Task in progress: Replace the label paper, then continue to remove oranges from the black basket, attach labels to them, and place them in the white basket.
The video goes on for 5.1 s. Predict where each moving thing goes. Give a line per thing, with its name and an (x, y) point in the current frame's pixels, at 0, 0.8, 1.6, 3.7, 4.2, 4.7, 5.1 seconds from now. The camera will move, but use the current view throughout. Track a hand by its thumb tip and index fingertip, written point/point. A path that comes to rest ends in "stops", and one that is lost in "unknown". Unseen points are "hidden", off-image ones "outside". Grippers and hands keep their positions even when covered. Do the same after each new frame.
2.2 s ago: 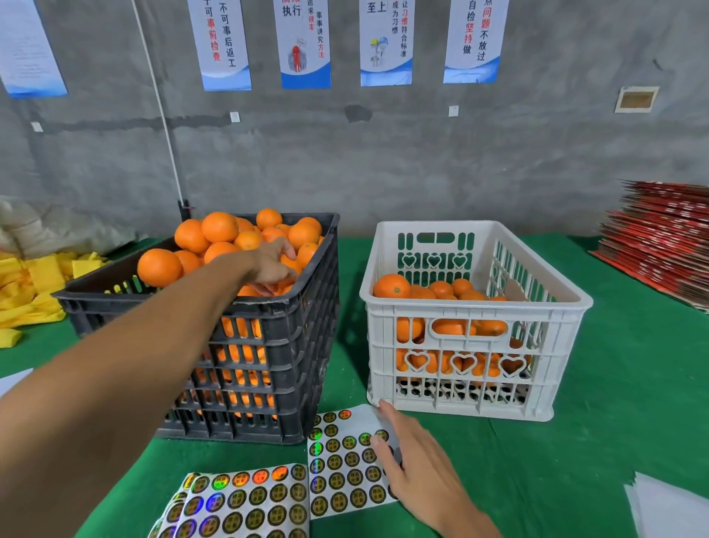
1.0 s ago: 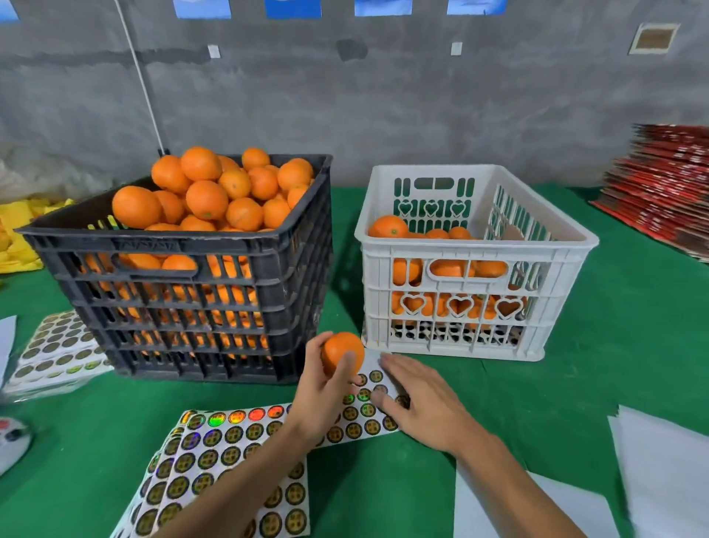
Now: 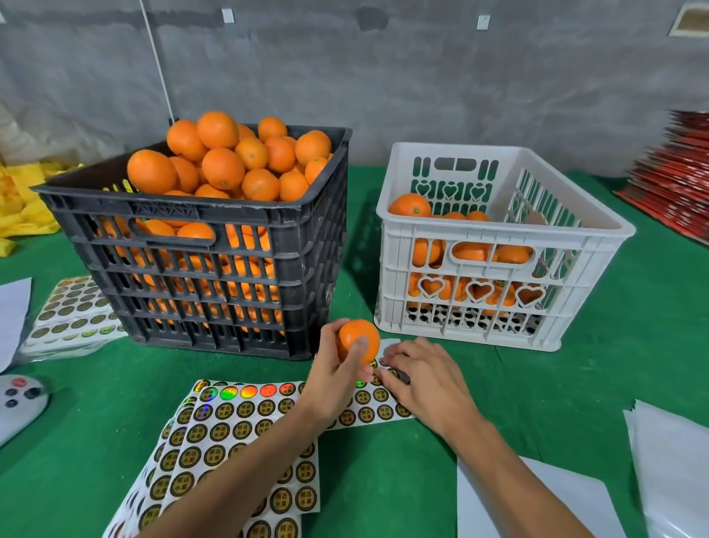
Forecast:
orange: (359, 341) (363, 342) (356, 334) (474, 211) stops
orange: hidden hidden hidden hidden (251, 143) (386, 254) (351, 333)
left hand: (366, 337)/(354, 323) (367, 339)/(359, 327) (358, 323)/(355, 316) unknown
right hand: (379, 368)/(384, 358) (401, 352)/(391, 365) (396, 340)/(381, 336) (393, 341)/(394, 320) (395, 342)/(396, 319) (395, 342)/(395, 323) (380, 369)/(386, 332)

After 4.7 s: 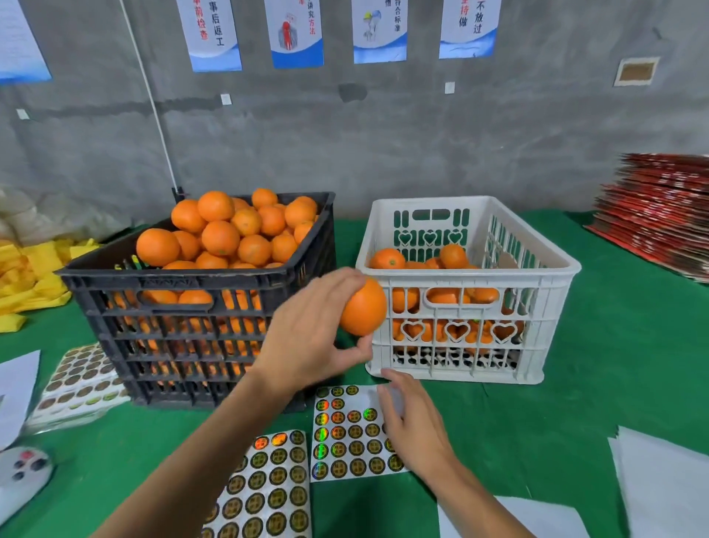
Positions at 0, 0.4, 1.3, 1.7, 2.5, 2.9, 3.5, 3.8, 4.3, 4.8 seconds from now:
orange: (361, 306) (340, 380) (341, 382) (339, 382) (339, 382) (339, 382) (344, 384) (354, 386) (351, 384) (364, 281)
left hand: (367, 332)/(360, 274) (347, 382)/(336, 362) (344, 379)/(336, 364) (342, 379)/(334, 365) (341, 379)/(333, 365) (342, 378)/(333, 365) (346, 381)/(340, 365) (357, 386)/(351, 365) (353, 384)/(348, 366) (380, 301)/(362, 257)
right hand: (382, 386)/(382, 368) (371, 415)/(375, 377) (367, 424)/(366, 413) (366, 422)/(368, 392) (376, 430)/(371, 412) (392, 435)/(375, 406) (373, 388)/(363, 367) (366, 396)/(363, 363) (354, 410)/(371, 358) (361, 409)/(376, 358)

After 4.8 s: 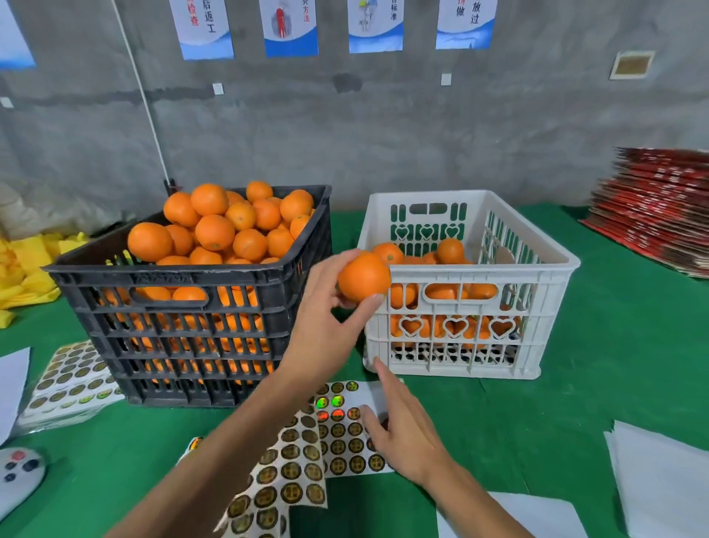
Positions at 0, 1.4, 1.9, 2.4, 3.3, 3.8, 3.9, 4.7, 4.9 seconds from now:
orange: hidden hidden hidden (269, 212) (329, 377) (332, 382) (331, 382) (337, 388) (346, 395)
partly used label sheet: (349, 428) (347, 414) (350, 423) (355, 423) (357, 437) (359, 453) (360, 452) (373, 450) (372, 454)
left hand: (379, 297)/(361, 253) (273, 259)/(279, 247) unknown
right hand: (359, 406)/(374, 355) (352, 406)/(372, 353) (353, 411)/(370, 358) (345, 418)/(363, 367) (343, 418)/(349, 399) (335, 431)/(348, 399) (336, 434)/(346, 401) (375, 384)/(375, 395) (363, 383)/(362, 391)

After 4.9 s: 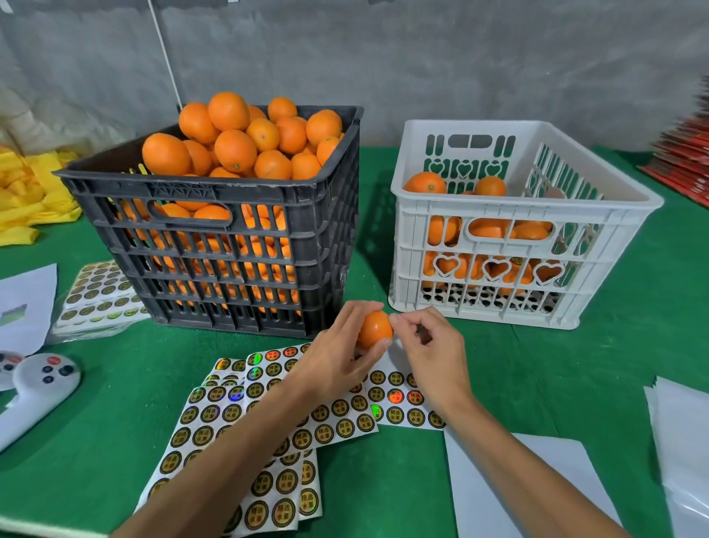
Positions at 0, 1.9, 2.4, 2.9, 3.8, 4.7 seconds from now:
orange: hidden hidden hidden (307, 159) (364, 317) (362, 319)
partly used label sheet: (399, 388) (382, 362) (382, 365) (384, 367) (399, 395) (404, 400)
right hand: (393, 320)/(391, 328) (399, 317)/(388, 298) (397, 319)/(386, 301) (399, 317)/(388, 299) (379, 356)/(393, 327) (376, 361)/(381, 352)

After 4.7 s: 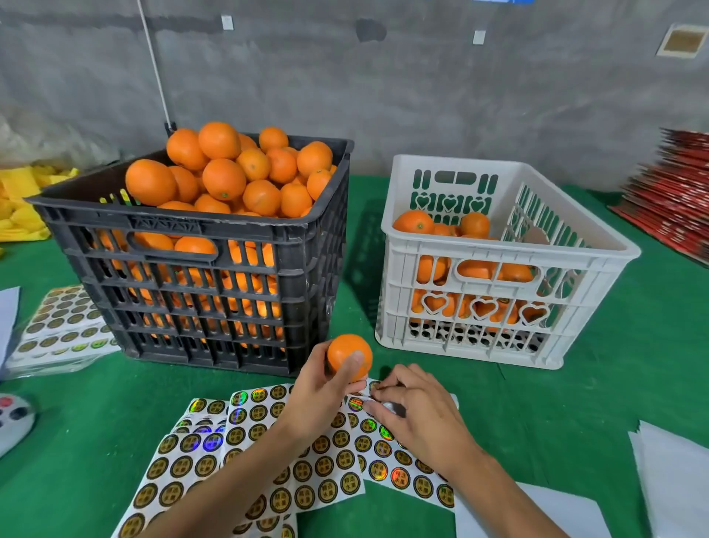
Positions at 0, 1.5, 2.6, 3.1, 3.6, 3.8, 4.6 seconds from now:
orange: (349, 357) (358, 363) (356, 362) (349, 363) (347, 323) (387, 267) (464, 234)
partly used label sheet: (391, 449) (404, 457) (396, 452) stops
left hand: (362, 356)/(350, 344) (374, 365)/(357, 346) (369, 363)/(359, 345) (359, 347)/(358, 343) (343, 308)/(365, 301) (417, 267)/(424, 239) (322, 174)/(306, 172)
right hand: (363, 403)/(367, 391) (368, 396)/(366, 390) (389, 366)/(376, 359) (376, 386)/(365, 349) (391, 363)/(395, 327) (399, 357)/(406, 323) (401, 347)/(399, 333)

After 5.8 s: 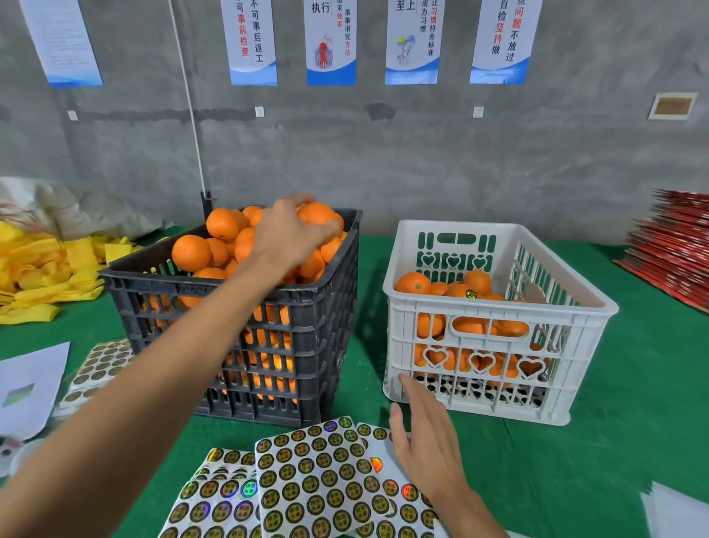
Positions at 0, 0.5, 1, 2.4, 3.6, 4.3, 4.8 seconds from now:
orange: (316, 220) (382, 403) (354, 410) (378, 345) hidden hidden hidden
partly used label sheet: (394, 484) (394, 484) (399, 493) (396, 490) (409, 472) (402, 478) (406, 498)
left hand: (336, 222)/(317, 199) (402, 417)/(388, 376) (357, 398)/(355, 394) (387, 347)/(374, 316) (448, 526)/(425, 495) outside (398, 393)/(397, 382)
right hand: (397, 403)/(401, 373) (417, 422)/(397, 395) (379, 454)/(388, 423) (424, 400)/(400, 395) (430, 379)/(400, 410) (432, 382)/(401, 410) (401, 388)/(392, 414)

